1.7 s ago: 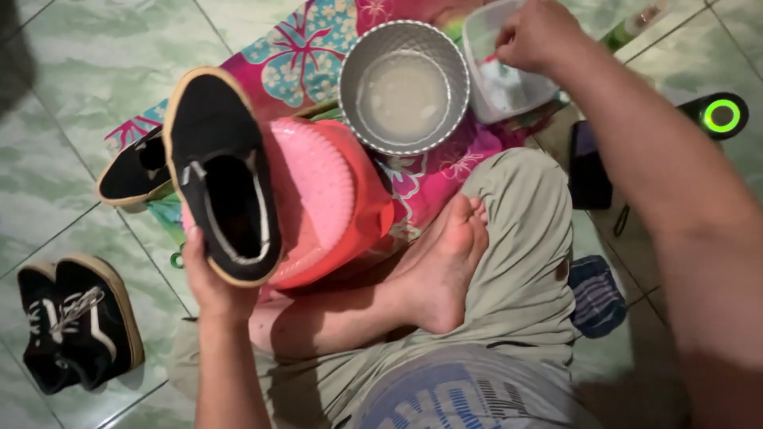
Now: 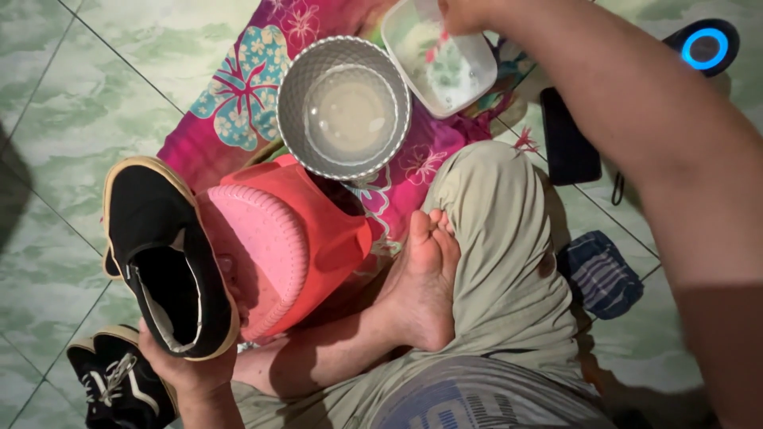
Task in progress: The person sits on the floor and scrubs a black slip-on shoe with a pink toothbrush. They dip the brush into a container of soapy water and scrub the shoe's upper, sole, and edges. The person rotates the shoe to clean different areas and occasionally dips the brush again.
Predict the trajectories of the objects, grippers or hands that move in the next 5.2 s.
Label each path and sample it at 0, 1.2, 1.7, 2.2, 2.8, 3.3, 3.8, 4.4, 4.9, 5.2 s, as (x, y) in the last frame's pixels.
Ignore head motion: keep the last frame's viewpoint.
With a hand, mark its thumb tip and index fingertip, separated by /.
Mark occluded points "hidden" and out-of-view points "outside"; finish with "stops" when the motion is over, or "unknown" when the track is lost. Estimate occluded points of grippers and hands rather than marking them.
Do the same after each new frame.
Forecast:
pink toothbrush: (438, 45) (423, 37) (441, 31) (440, 32) (470, 74) (449, 70) (447, 56) (443, 37) (515, 35) (497, 80)
left hand: (143, 318)/(179, 268) (149, 315)/(190, 262) (147, 314)/(194, 259) (147, 312)/(187, 265) (145, 312)/(186, 262) (146, 314)/(184, 264) (142, 312)/(188, 262) (143, 312)/(187, 260) (148, 310)/(183, 259) (152, 309)/(190, 258)
right hand: (451, 20)/(445, 17) (432, 13)/(434, 13) (458, 19)/(446, 11) (465, 6)/(451, 20) (483, 46)/(473, 56) (460, 36)/(458, 44) unknown

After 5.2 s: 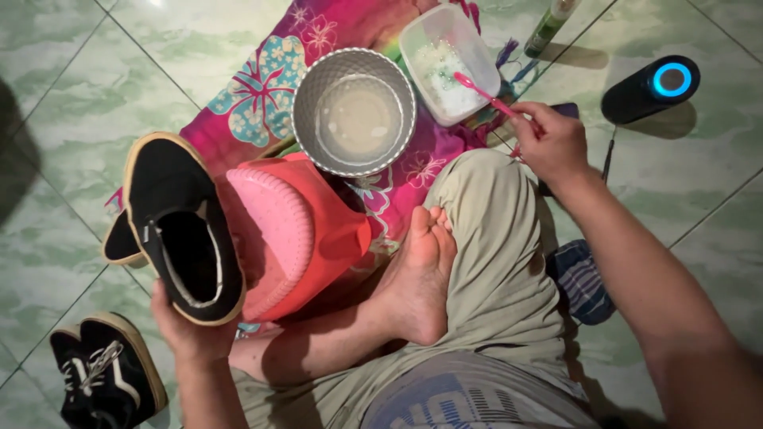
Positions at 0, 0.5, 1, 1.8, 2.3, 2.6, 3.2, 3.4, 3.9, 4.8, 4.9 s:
black slip-on shoe: (181, 228) (187, 245) (159, 281) (161, 304) (188, 271) (178, 274) (184, 271) (180, 280) (175, 286) (171, 291) (171, 294)
pink toothbrush: (489, 97) (489, 80) (452, 83) (317, 92) (492, 75) (471, 101) (228, 296) (213, 321) (200, 333) (201, 297) (223, 281)
left hand: (158, 278)/(197, 238) (162, 285)/(206, 245) (134, 306)/(181, 256) (126, 345)/(185, 283) (165, 322)/(211, 285) (152, 316)/(209, 271) (172, 304)/(203, 281) (158, 308)/(194, 283) (162, 319)/(201, 282) (159, 320)/(192, 289) (158, 324)/(193, 287)
right hand: (517, 117)/(514, 108) (521, 102)/(518, 88) (481, 119)/(476, 115) (357, 132)/(364, 158) (518, 99)/(522, 94) (491, 140)/(493, 134) (264, 283)/(249, 291) (245, 299)/(230, 311) (219, 301)/(209, 312) (230, 281)/(222, 286) (248, 266)/(241, 270)

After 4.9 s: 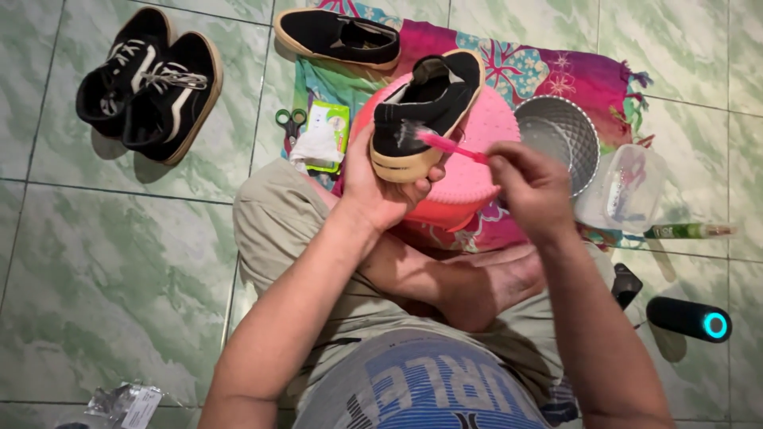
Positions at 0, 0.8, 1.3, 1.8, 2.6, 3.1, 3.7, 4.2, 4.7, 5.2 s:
black slip-on shoe: (426, 113) (436, 111) (434, 104) (431, 103) (427, 92) (425, 93) (410, 90) (412, 93) (406, 91) (418, 105)
pink toothbrush: (455, 147) (462, 175) (480, 193) (464, 185) (455, 161) (451, 151) (454, 167) (446, 163) (460, 152) (442, 153)
left hand: (383, 118)/(441, 127) (402, 114)/(446, 135) (415, 112)/(437, 111) (410, 116)/(414, 102) (398, 105)/(414, 92) (400, 100)/(412, 91) (379, 98)/(420, 107) (378, 97)/(422, 112) (370, 96)/(418, 115) (379, 103)/(411, 126)
right hand: (492, 158)/(485, 155) (508, 176)/(505, 180) (522, 230)/(509, 210) (501, 225)/(487, 202) (494, 204)/(478, 182) (485, 189)/(475, 176) (490, 188)/(479, 172) (477, 173)/(469, 165) (485, 169)/(481, 160) (473, 172)/(467, 161)

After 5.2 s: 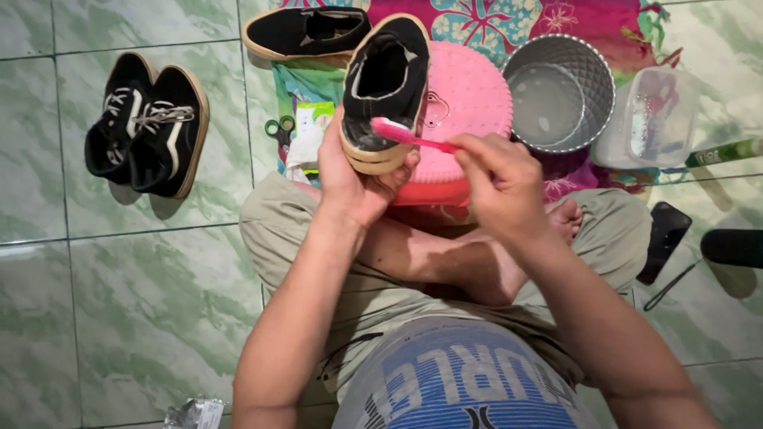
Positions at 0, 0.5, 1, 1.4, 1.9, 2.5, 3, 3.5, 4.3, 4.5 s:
black slip-on shoe: (386, 93) (390, 98) (394, 101) (405, 106) (424, 95) (422, 94) (431, 99) (418, 99) stops
pink toothbrush: (417, 139) (432, 143) (444, 141) (452, 154) (444, 172) (478, 176) (487, 197) (479, 190) (489, 182) (453, 176)
left hand: (346, 101)/(385, 116) (348, 103)/(391, 122) (354, 111)/(392, 131) (360, 115)/(405, 135) (386, 104)/(432, 118) (386, 115)/(419, 97) (406, 130)/(419, 112) (389, 130)/(400, 110) (372, 108)/(425, 128) (376, 111)/(424, 133)
right hand: (454, 151)/(444, 142) (462, 153)/(453, 146) (475, 141)/(465, 135) (479, 150)/(471, 146) (492, 188)/(482, 177) (536, 214)/(515, 189) (539, 234)/(517, 209) (527, 227)/(511, 206) (528, 211)/(520, 198) (502, 208)/(494, 194)

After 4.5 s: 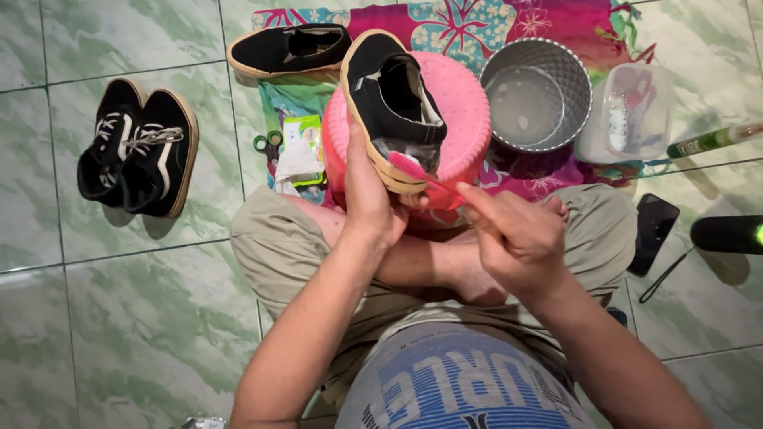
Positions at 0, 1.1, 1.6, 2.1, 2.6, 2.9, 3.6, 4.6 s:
black slip-on shoe: (392, 110) (390, 113) (392, 115) (407, 124) (418, 135) (414, 125) (398, 119) (362, 109)
pink toothbrush: (429, 179) hidden hidden hidden (477, 221) (460, 210) (441, 202) (422, 159)
left hand: (350, 121)/(400, 139) (350, 127)/(419, 148) (347, 123)/(421, 141) (370, 135)/(405, 120) (392, 161)/(397, 147) (391, 158)/(399, 140) (375, 148)/(383, 134) (328, 139)/(368, 144)
right hand: (479, 207)/(469, 194) (683, 259)/(728, 228) unknown

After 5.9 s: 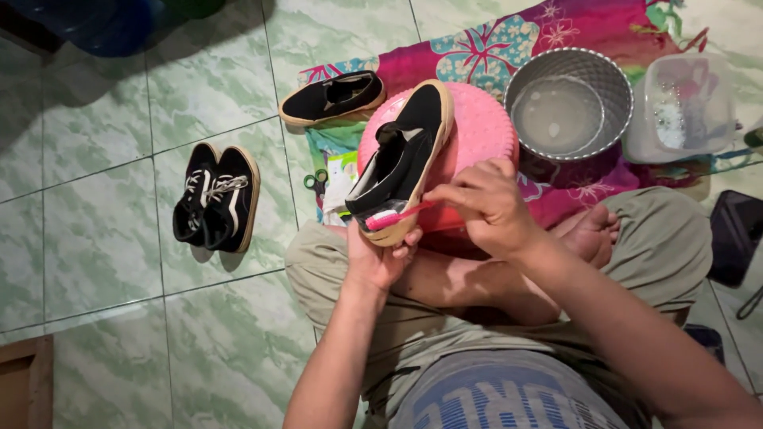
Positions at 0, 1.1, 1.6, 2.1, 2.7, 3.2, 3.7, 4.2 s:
black slip-on shoe: (402, 162) (412, 160) (408, 158) (405, 157) (418, 157) (424, 137) (413, 120) (410, 123)
pink toothbrush: (405, 212) (418, 218) (447, 200) (434, 202) (448, 223) (471, 226) (472, 200) (467, 196)
left hand: (377, 197)/(404, 202) (380, 181)/(421, 197) (368, 184)/(413, 201) (374, 187)/(412, 199) (380, 181)/(432, 195) (403, 169)/(413, 146) (396, 143)/(380, 119) (392, 138)/(387, 111)
right hand: (450, 192)/(432, 196) (483, 214)/(453, 211) (496, 204)/(471, 195) (482, 195)/(460, 189) (506, 240)/(485, 213) (535, 278)/(501, 243) (520, 243)/(498, 221) (520, 228)/(494, 211)

